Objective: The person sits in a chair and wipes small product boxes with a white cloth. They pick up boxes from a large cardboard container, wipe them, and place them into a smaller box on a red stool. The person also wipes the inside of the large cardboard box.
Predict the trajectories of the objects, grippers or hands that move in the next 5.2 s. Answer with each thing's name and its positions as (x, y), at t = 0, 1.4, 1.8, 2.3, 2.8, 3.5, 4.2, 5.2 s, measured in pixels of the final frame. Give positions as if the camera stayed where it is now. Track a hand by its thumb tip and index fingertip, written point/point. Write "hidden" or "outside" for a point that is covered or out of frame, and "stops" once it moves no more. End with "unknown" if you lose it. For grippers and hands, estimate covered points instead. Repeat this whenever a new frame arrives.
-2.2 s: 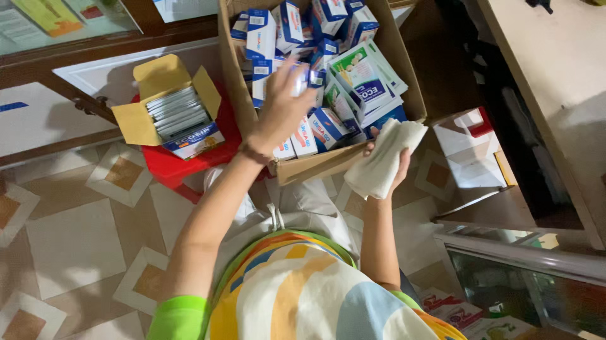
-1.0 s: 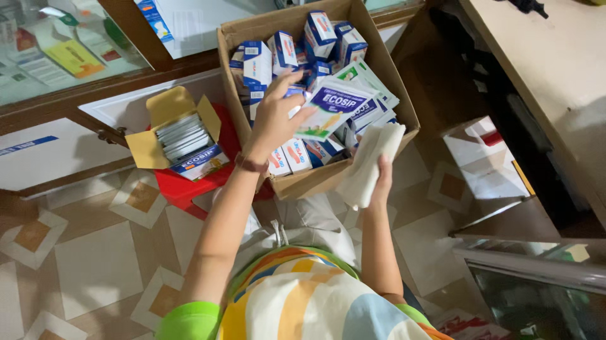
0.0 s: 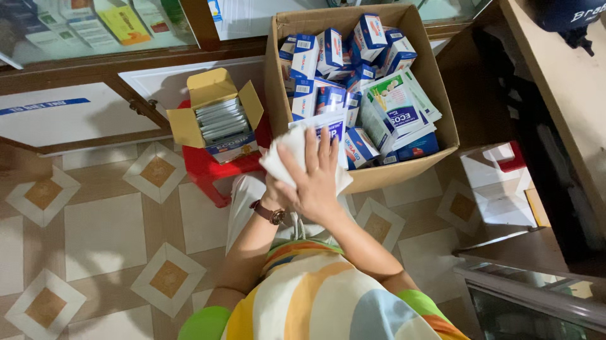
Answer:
white folded cloth: (292, 159) (355, 161) (332, 169) (292, 184) (315, 131) (347, 210) (343, 186) (354, 182)
Ecosip sachet: (320, 146) (333, 162) (337, 166) (308, 160) (301, 175) (334, 160) (283, 150) (215, 99)
left hand: (261, 157)/(299, 130) (320, 163)/(331, 141) (361, 213)/(361, 160) (250, 164)/(314, 148) (274, 189)/(306, 148) (348, 189)/(355, 151) (282, 125)/(268, 126) (206, 79)/(199, 91)
right hand: (277, 181)/(281, 146) (350, 166)/(336, 151) (357, 164)/(333, 139) (273, 216)/(280, 179) (305, 147)/(318, 110) (343, 190)/(329, 145) (347, 189)/(333, 169) (361, 180)/(351, 163)

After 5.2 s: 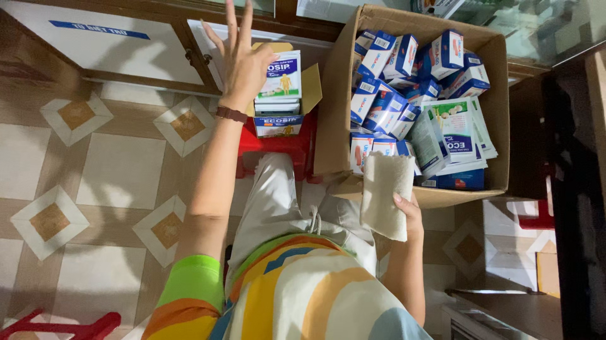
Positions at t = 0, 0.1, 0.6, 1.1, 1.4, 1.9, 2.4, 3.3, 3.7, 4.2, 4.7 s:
white folded cloth: (386, 195) (386, 195) (389, 194) (386, 197) (402, 201) (441, 215) (439, 215) (356, 177) (351, 153) (329, 178) (386, 178)
Ecosip sachet: (279, 76) (281, 76) (287, 93) hidden hidden hidden hidden hidden hidden hidden hidden
Ecosip sachet: (426, 144) (426, 144) (426, 144) (426, 144) (426, 144) (431, 142) (448, 140) (374, 150) (365, 151) (354, 153) (356, 174)
left hand: (274, 52)/(264, 62) (276, 51)/(264, 58) (273, 81)/(278, 75) (277, 102)/(277, 110) (355, 108)/(355, 96) (424, 135)/(420, 130) (434, 130)/(427, 130) (328, 135)/(363, 132) (314, 147)/(346, 135) (299, 144)/(352, 145) (346, 170)/(355, 153)
right hand: (396, 195)/(388, 175) (397, 196)/(386, 175) (399, 195)/(389, 174) (393, 198)/(380, 179) (415, 203)/(402, 174) (458, 222)/(443, 188) (461, 222)/(444, 193) (333, 192)/(354, 165) (329, 171)/(348, 140) (304, 199)/(319, 169) (396, 171)/(395, 150)

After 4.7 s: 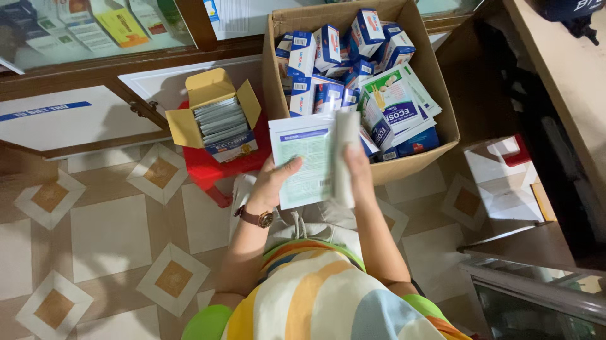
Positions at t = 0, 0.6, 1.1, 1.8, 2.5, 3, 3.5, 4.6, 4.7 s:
white folded cloth: (344, 159) (326, 170) (283, 175) (320, 189) (349, 200) (362, 164) stops
Ecosip sachet: (303, 161) (329, 144) (305, 142) (338, 167) (336, 187) (255, 121) (218, 106) (229, 107) (230, 107)
left hand: (299, 162)/(306, 143) (315, 161)/(317, 133) (257, 152)/(301, 140) (343, 170)/(334, 130) (324, 163)/(310, 157) (251, 117)/(231, 127) (210, 95)/(202, 104) (223, 114)/(219, 96) (222, 112)/(216, 87)
right hand: (349, 149)/(345, 130) (334, 167)/(335, 138) (269, 203)/(269, 170) (347, 146)/(333, 132) (344, 155)/(316, 154) (387, 144)/(353, 131) stops

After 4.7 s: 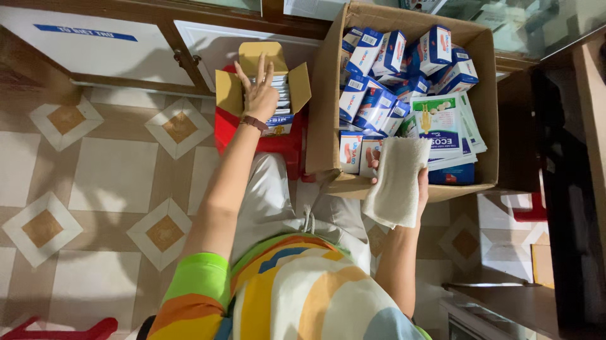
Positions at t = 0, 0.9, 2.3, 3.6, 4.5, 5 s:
white folded cloth: (397, 181) (441, 200) (391, 179) (386, 173) (367, 172) (368, 157)
Ecosip sachet: (438, 127) (438, 127) (387, 167) (355, 177) (363, 154) (342, 180)
left hand: (268, 89)/(269, 63) (405, 135)/(400, 133) (368, 162)/(388, 152) (350, 165)/(368, 160) (333, 145)/(367, 145) (339, 165)/(354, 149)
right hand: (430, 169)/(396, 145) (479, 202)/(454, 168) (375, 185)/(403, 164) (377, 178)/(394, 159) (344, 188)/(366, 159) (352, 171)/(371, 140)

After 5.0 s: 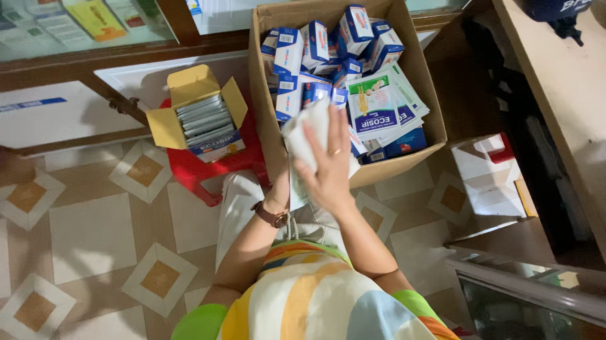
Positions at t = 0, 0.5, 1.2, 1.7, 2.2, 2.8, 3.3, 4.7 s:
white folded cloth: (308, 140) (321, 168) (336, 196) (345, 153) (344, 153) (346, 152) (365, 150) (395, 158)
Ecosip sachet: (298, 170) (326, 165) (316, 159) (208, 92) (217, 97) (220, 98) hidden hidden
Ecosip sachet: (372, 107) (372, 107) (372, 107) (372, 107) (372, 107) (372, 107) (372, 107) (390, 92)
left hand: (291, 156)/(304, 137) (330, 156)/(319, 105) (307, 129)/(292, 126) (192, 81)/(190, 86) (206, 78)/(202, 90) (214, 107)/(198, 65) (247, 95)/(241, 94) (361, 86)/(355, 93)
right hand: (296, 158)/(305, 124) (329, 133)/(318, 120) (327, 133)/(302, 129) (364, 126)/(331, 120) (366, 127)/(332, 118) (366, 126)/(333, 118) (392, 132)/(354, 122) (416, 150)/(400, 135)

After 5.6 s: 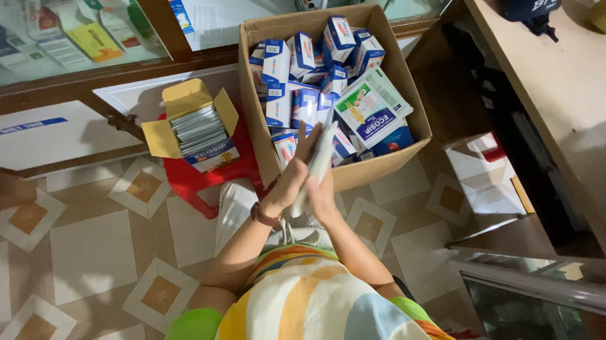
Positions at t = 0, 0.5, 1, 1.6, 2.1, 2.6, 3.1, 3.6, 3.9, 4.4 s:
white folded cloth: (316, 168) (312, 128) (316, 180) (347, 164) (309, 167) (325, 143) (350, 169) (364, 160) (367, 154) (366, 154)
Ecosip sachet: (321, 142) (293, 164) (313, 133) (295, 143) (294, 149) (309, 169) (317, 179) (285, 157) (218, 116) (189, 109)
left hand: (300, 163)/(316, 131) (277, 159)/(301, 143) (306, 149)/(295, 113) (281, 137)/(281, 125) (269, 150)/(290, 137) (292, 159)/(307, 144) (319, 167)/(306, 160) (281, 151)/(269, 160) (207, 104)/(198, 113) (174, 101)/(171, 107)
right hand: (304, 170)/(325, 137) (302, 143)/(317, 109) (304, 191)/(311, 148) (350, 156)/(350, 144) (282, 182)/(281, 157) (321, 131)/(323, 108) (330, 168)/(348, 130) (369, 146)/(382, 118) (374, 139)/(381, 116) (373, 136)/(376, 117)

